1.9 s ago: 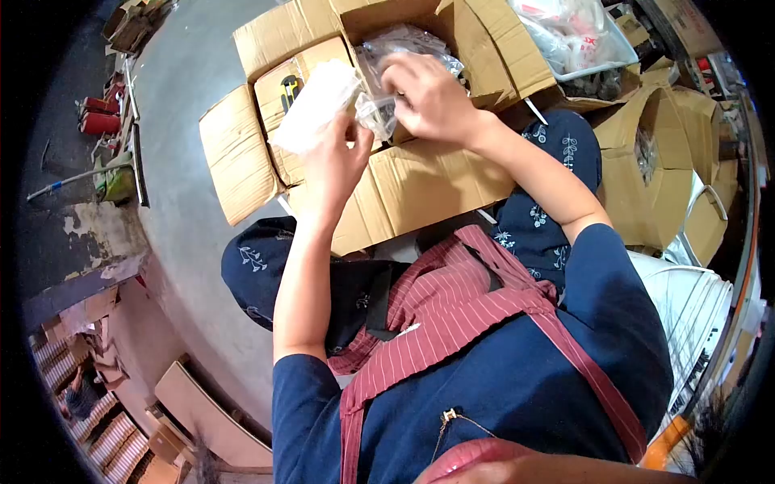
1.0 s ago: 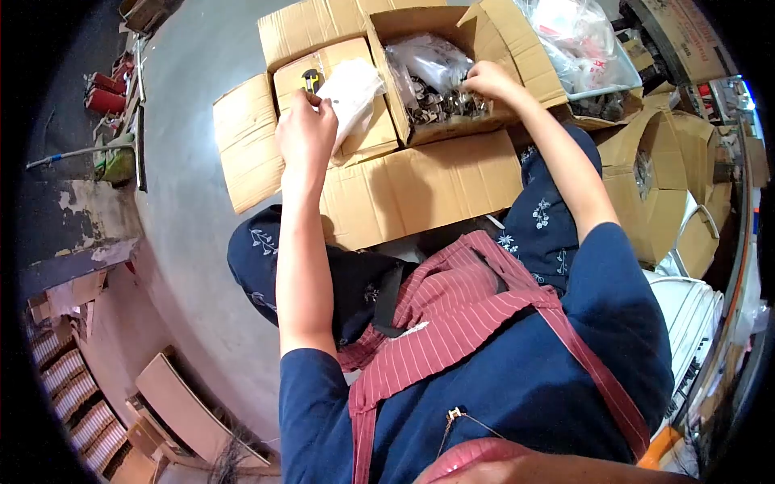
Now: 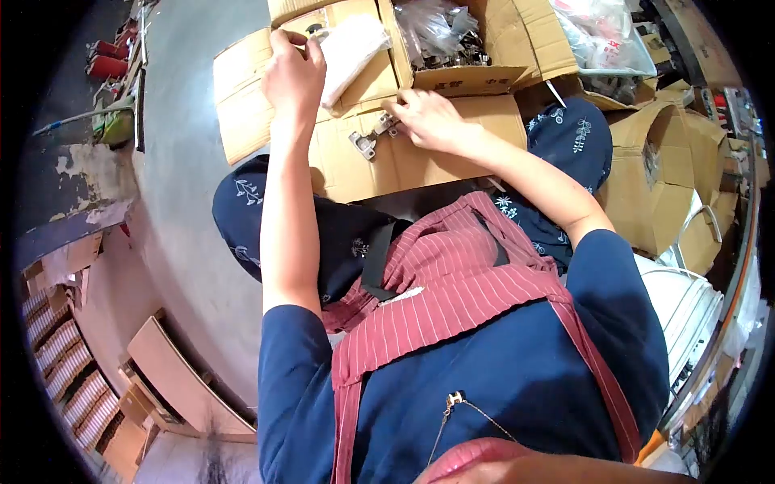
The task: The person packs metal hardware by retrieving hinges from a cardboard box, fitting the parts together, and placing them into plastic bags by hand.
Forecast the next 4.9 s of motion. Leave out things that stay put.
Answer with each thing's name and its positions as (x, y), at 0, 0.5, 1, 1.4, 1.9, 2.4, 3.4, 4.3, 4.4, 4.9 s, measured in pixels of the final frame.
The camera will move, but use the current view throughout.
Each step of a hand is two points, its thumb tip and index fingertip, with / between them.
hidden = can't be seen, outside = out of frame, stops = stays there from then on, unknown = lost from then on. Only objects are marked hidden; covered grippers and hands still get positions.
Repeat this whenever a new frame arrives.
clear zip bag: (344, 59) (364, 55) (402, 84) (381, 93) (330, 82) (349, 103) (346, 106) (344, 105) stops
metal cabinet hinge: (373, 134) (385, 77) (406, 85) (383, 97) (330, 83) (345, 98) (338, 95) stops
metal cabinet hinge: hidden hidden hidden hidden hidden hidden (392, 138) (382, 133) (384, 133) (379, 129)
left hand: (315, 40)/(299, 45) (346, 61)/(330, 61) (390, 86)/(377, 81) (357, 69)/(353, 69) (361, 108)/(349, 96) (369, 144)/(363, 137) (347, 142)/(339, 141) (344, 134)/(335, 135) (343, 134)/(334, 136) (354, 139)/(346, 128)
right hand: (409, 120)/(394, 108) (419, 79)/(422, 85) (413, 67)/(428, 72) (420, 52)/(431, 58) (467, 76)/(484, 74) (454, 58)/(467, 52) (408, 120)/(405, 126) (403, 124)/(406, 135) (404, 119)/(409, 130) (397, 122)/(397, 130)

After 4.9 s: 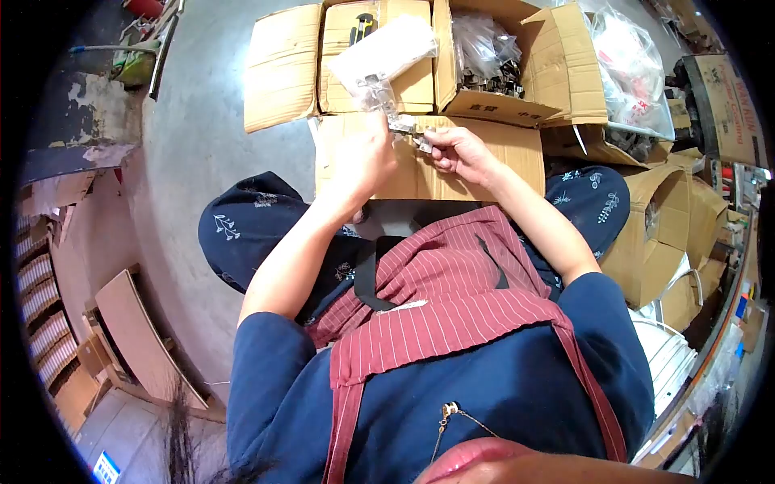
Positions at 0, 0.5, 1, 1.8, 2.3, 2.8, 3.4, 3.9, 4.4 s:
clear zip bag: (379, 100) (371, 111) (360, 123) (387, 136) (452, 110) (470, 108) (476, 113) (466, 127) (456, 78)
metal cabinet hinge: (377, 92) (365, 105) (353, 123) (411, 124) (460, 129) (462, 134) (473, 120) (461, 131) (438, 92)
metal cabinet hinge: (411, 134) (406, 134) (403, 131) (427, 121) (451, 112) (478, 111) (482, 114) (470, 129) (460, 94)
left hand: (385, 139)/(380, 126) (395, 141)/(388, 133) (400, 135)/(390, 132) (390, 123)/(383, 127) (416, 80)/(422, 63) (470, 114)/(463, 94) (453, 89)/(453, 87) (458, 102)/(459, 96) (408, 50)/(410, 52)
right hand: (429, 132)/(427, 140) (422, 131)/(430, 142) (416, 128)/(411, 134) (407, 139)/(413, 143) (467, 102)/(469, 94) (495, 100)/(500, 92) (488, 99)/(494, 90) (475, 110)/(478, 102) (519, 88)/(523, 85)

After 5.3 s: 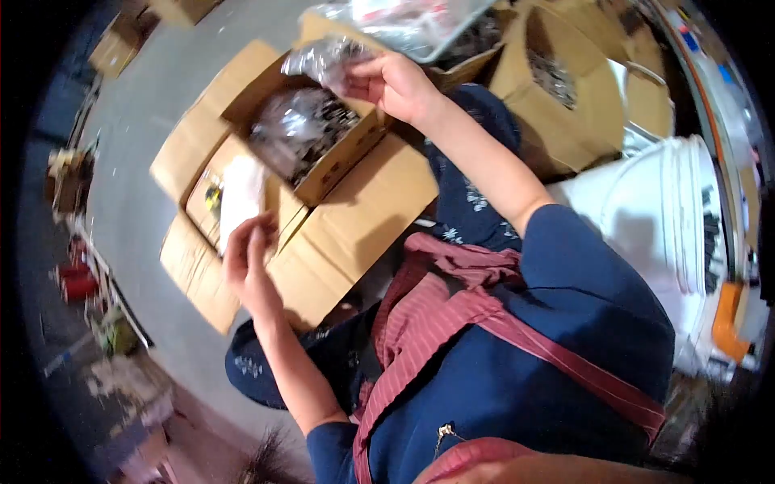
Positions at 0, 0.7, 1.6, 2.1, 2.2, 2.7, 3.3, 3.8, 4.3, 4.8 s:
clear zip bag: hidden (295, 112) (279, 167) (274, 189) (265, 190) (279, 186) (293, 207) (296, 219) (293, 208) (289, 200)
left hand: (255, 229)/(262, 219) (269, 210)/(263, 202) (266, 193)/(282, 180) (235, 216)/(236, 209) (219, 219)/(221, 213) (307, 213)/(297, 190) (263, 210)/(258, 209) (272, 209)/(283, 211) (303, 213)/(301, 230) (284, 219)/(280, 226)
right hand: (352, 68)/(336, 59) (306, 103)/(305, 86) (292, 144)/(274, 135) (304, 179)/(290, 182) (300, 177)/(289, 177) (291, 171)/(277, 159) (300, 195)/(296, 190) (304, 219)/(300, 218) (311, 224)/(317, 212) (302, 181)/(300, 174)

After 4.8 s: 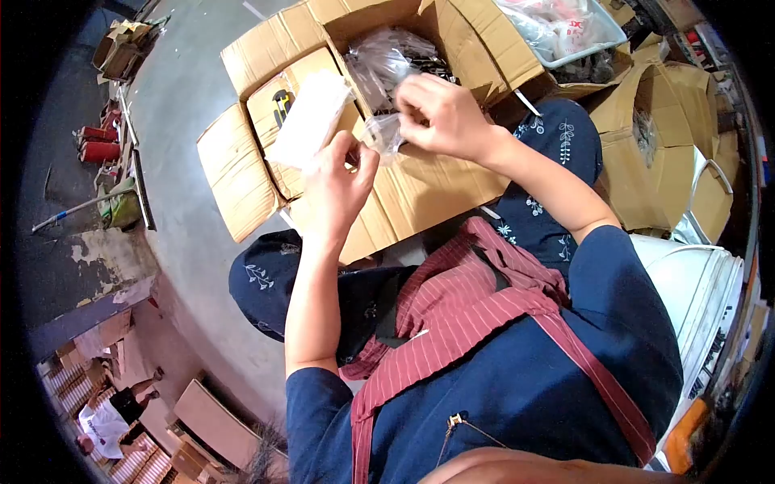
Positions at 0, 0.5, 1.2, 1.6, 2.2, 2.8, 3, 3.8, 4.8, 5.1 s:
clear zip bag: (385, 133) (387, 128) (309, 111) (311, 110) (326, 110) (352, 122) (331, 120) (318, 129) (351, 141) (369, 159)
metal cabinet hinge: hidden hidden hidden hidden (387, 132) (388, 139) (403, 164) (353, 165) (357, 141) (366, 157)
left hand: (372, 149)/(362, 155) (368, 151)/(352, 145) (295, 133)/(285, 134) (295, 128)/(287, 132) (342, 130)/(332, 133) (345, 134)/(334, 135) (316, 131)/(306, 131) (299, 136)/(285, 139) (344, 149)/(331, 140) (354, 157)/(355, 147)
right hand: (406, 120)/(408, 112) (396, 108)/(384, 99) (433, 68)/(436, 65) (451, 78)/(450, 74) (423, 116)/(414, 119) (417, 122)/(408, 127) (429, 139)/(421, 145) (383, 162)/(384, 159) (377, 140)/(391, 132) (374, 150)/(385, 141)

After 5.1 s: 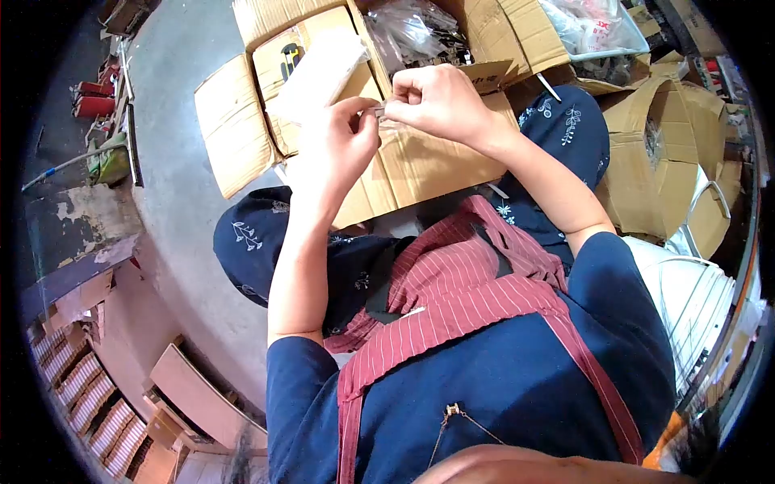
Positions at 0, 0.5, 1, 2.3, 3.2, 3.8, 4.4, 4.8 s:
clear zip bag: (381, 116) (315, 92) (371, 135) (372, 143) (368, 141) (383, 140) (402, 125) (414, 158)
metal cabinet hinge: (379, 114) (373, 123) (369, 131) (374, 136) (358, 133) (372, 129) (393, 150) (415, 173)
metal cabinet hinge: hidden hidden hidden (413, 179) (379, 149) (389, 144) (403, 152) (418, 161)
left hand: (366, 111)/(368, 103) (309, 91)/(311, 88) (388, 171)/(381, 148) (378, 174)/(368, 183) (396, 177)/(386, 174) (381, 174)/(374, 156) (370, 137)/(375, 125) (386, 131)/(389, 128)
right hand: (390, 106)/(402, 100) (439, 38)/(440, 35) (449, 78)/(462, 75) (430, 169)/(423, 162) (397, 144)/(396, 133) (419, 139)/(413, 128) (438, 127)/(431, 107) (408, 141)/(412, 125)

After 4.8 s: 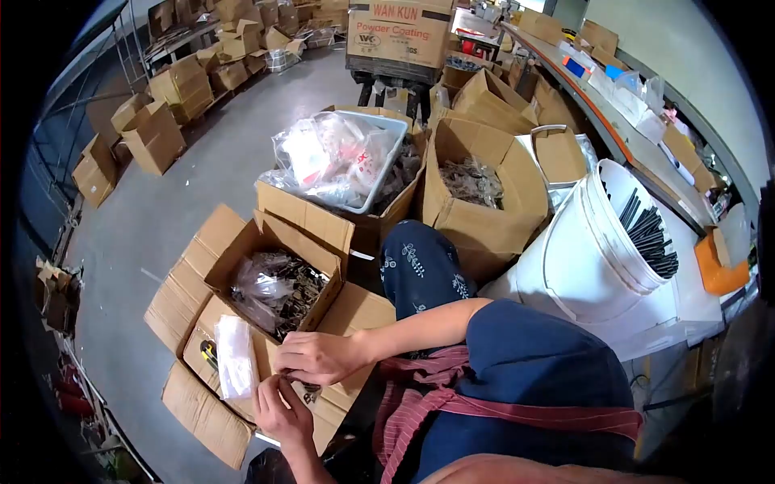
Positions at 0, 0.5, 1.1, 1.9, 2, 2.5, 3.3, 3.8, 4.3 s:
clear zip bag: (303, 386) (299, 397) (299, 369) (447, 162) hidden hidden hidden hidden hidden
metal cabinet hinge: (310, 393) (310, 407) (284, 375) hidden hidden hidden hidden hidden hidden
metal cabinet hinge: (306, 386) (304, 397) (300, 362) hidden hidden hidden hidden hidden hidden
clear zip bag: hidden hidden hidden hidden hidden hidden (262, 281) (251, 263) (244, 279)
left hand: (279, 382)/(279, 379) (256, 396)/(256, 396) (318, 387)/(319, 375) (316, 370)/(306, 352) (319, 366)/(316, 351) (311, 373)/(308, 368) (309, 359)/(287, 339) (277, 349)/(262, 336) (258, 346)/(250, 336)
right hand: (292, 380)/(285, 372) (294, 376)/(290, 370) (291, 352)/(295, 377) (390, 173)/(382, 156) (349, 210)/(339, 201) (288, 278)/(292, 277) (262, 275)/(271, 263) (251, 238)/(255, 238) (257, 277)/(254, 274)

